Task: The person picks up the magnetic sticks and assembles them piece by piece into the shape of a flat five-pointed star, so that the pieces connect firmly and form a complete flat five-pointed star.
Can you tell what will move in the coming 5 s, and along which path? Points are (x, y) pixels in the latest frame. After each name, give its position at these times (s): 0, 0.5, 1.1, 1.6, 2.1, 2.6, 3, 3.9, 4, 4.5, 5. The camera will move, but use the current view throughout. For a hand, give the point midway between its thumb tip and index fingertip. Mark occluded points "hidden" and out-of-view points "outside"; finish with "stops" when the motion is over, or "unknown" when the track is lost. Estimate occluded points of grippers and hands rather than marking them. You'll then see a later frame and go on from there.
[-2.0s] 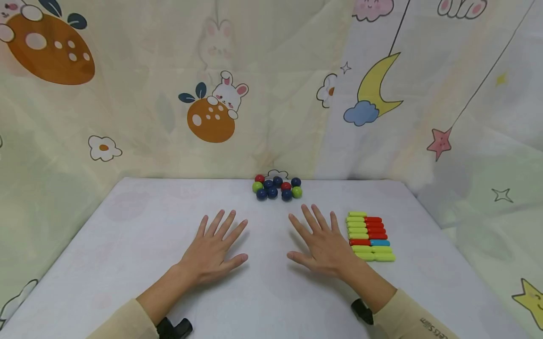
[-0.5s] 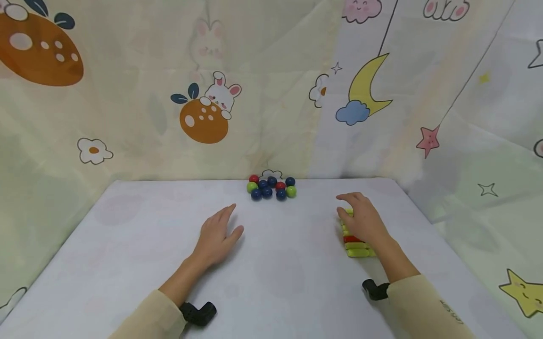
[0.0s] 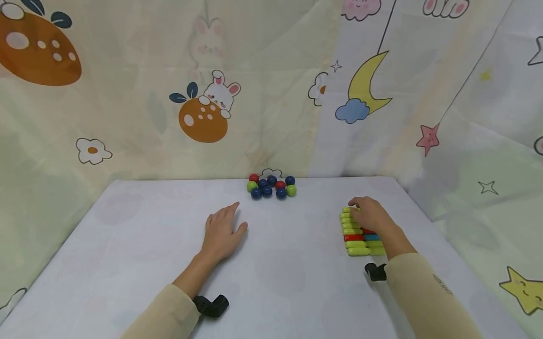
lime green magnetic stick: (348, 210) (347, 208) (346, 206) (340, 195) (320, 201) (310, 208) (294, 213) (267, 229) (267, 228) (255, 222) (250, 221)
dark blue magnetic ball: (256, 193) (256, 193) (256, 193) (256, 193) (255, 193) (252, 208) (248, 222) (253, 234) stops
left hand: (243, 213) (246, 212) (252, 197) (256, 191) (256, 192) (253, 208) (250, 222) (257, 236) stops
right hand: (353, 209) (350, 207) (349, 206) (342, 197) (322, 203) (311, 209) (294, 216) (268, 231) (268, 230) (256, 224) (293, 208)

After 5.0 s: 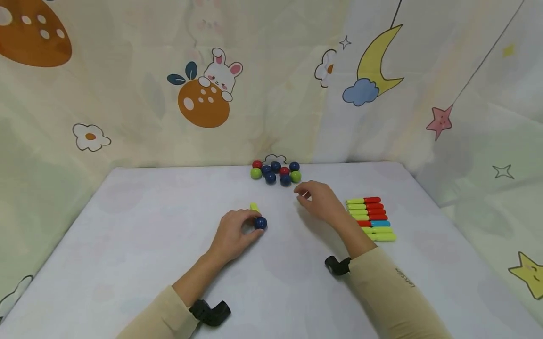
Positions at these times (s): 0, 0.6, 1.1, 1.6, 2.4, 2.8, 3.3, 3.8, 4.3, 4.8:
lime green magnetic stick: (356, 201) (356, 201) (347, 198) (344, 196) (331, 185) (306, 195) (285, 207) (273, 218) stops
right hand: (299, 196) (350, 197) (351, 198) (346, 198) (331, 187) (304, 198) (283, 210) (272, 222) (273, 217) (295, 180)

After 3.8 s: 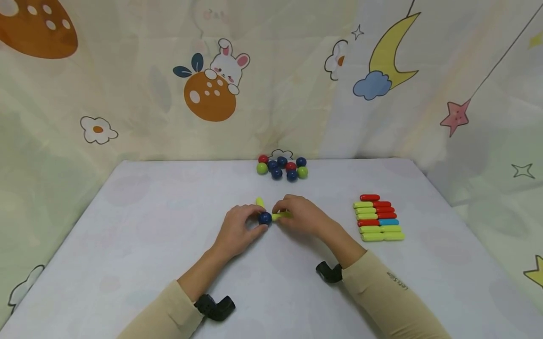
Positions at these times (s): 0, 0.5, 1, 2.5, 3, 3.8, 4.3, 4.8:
green magnetic ball: (302, 172) (302, 172) (302, 173) (303, 198) (294, 209) (294, 210) (292, 210) (291, 213)
left hand: (268, 220) (267, 219) (265, 219) (263, 215) stops
right hand: (278, 219) (279, 214) (302, 177) (304, 194) (295, 206) (294, 207) (293, 208) (291, 211)

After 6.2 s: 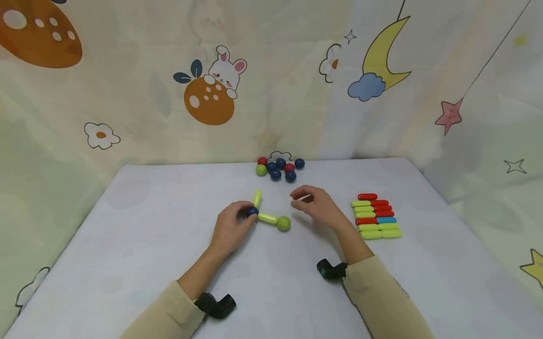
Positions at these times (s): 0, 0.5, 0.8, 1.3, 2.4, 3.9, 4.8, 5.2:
green magnetic ball: (283, 223) (280, 229) (274, 238) stops
dark blue magnetic ball: (290, 176) (290, 176) (288, 180) (279, 189) (268, 191) stops
red magnetic stick: (367, 197) (367, 197) (367, 197) (367, 197) (367, 197) (364, 195) (326, 175) (304, 182)
right hand: (293, 200) (292, 175) (288, 180) (281, 186) (271, 189) (369, 195) (326, 178) (303, 185)

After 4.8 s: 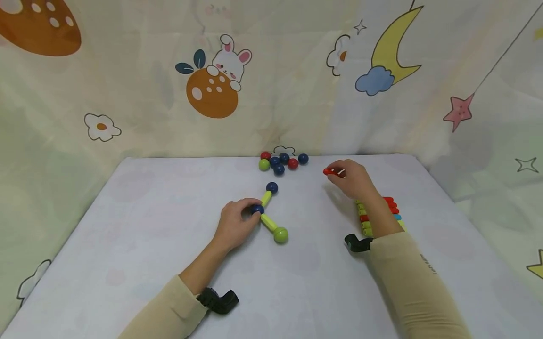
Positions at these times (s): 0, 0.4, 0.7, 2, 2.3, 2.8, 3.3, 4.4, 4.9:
lime green magnetic stick: (266, 199) (266, 199) (266, 199) (263, 204) (260, 209) (257, 216) stops
dark blue magnetic ball: (257, 210) (258, 210) (257, 210) (261, 219) (259, 225) (257, 231) stops
lime green magnetic stick: (268, 222) (268, 222) (268, 222) (277, 227) (276, 230) stops
green magnetic ball: (281, 234) (281, 234) (281, 234) (293, 234) (293, 236) (293, 237) (292, 230) stops
dark blue magnetic ball: (271, 187) (271, 187) (271, 187) (264, 192) (260, 196) (255, 196) stops
red magnetic stick: (331, 171) (308, 178) (296, 184) (278, 189) (273, 190) (268, 193) stops
dark blue magnetic ball: (278, 169) (278, 169) (278, 169) (278, 169) (278, 169) (278, 170) (278, 170) (280, 182) (278, 185)
left hand: (262, 209) (261, 209) (261, 209) (265, 212) (256, 196) (266, 195) stops
right hand: (331, 174) (307, 181) (295, 186) (283, 186) (280, 182) (275, 180) (281, 172) (281, 181) (280, 184)

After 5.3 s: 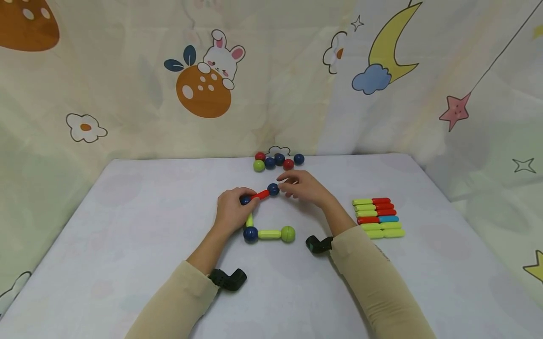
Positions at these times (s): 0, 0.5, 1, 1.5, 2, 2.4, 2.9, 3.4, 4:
lime green magnetic stick: (362, 202) (362, 202) (362, 202) (361, 202) (359, 193) (352, 186) (306, 189) (287, 194) (287, 197)
right hand: (280, 184) (298, 180) (339, 179) (367, 198) (361, 197) (352, 189) (309, 192) (288, 197) (290, 198)

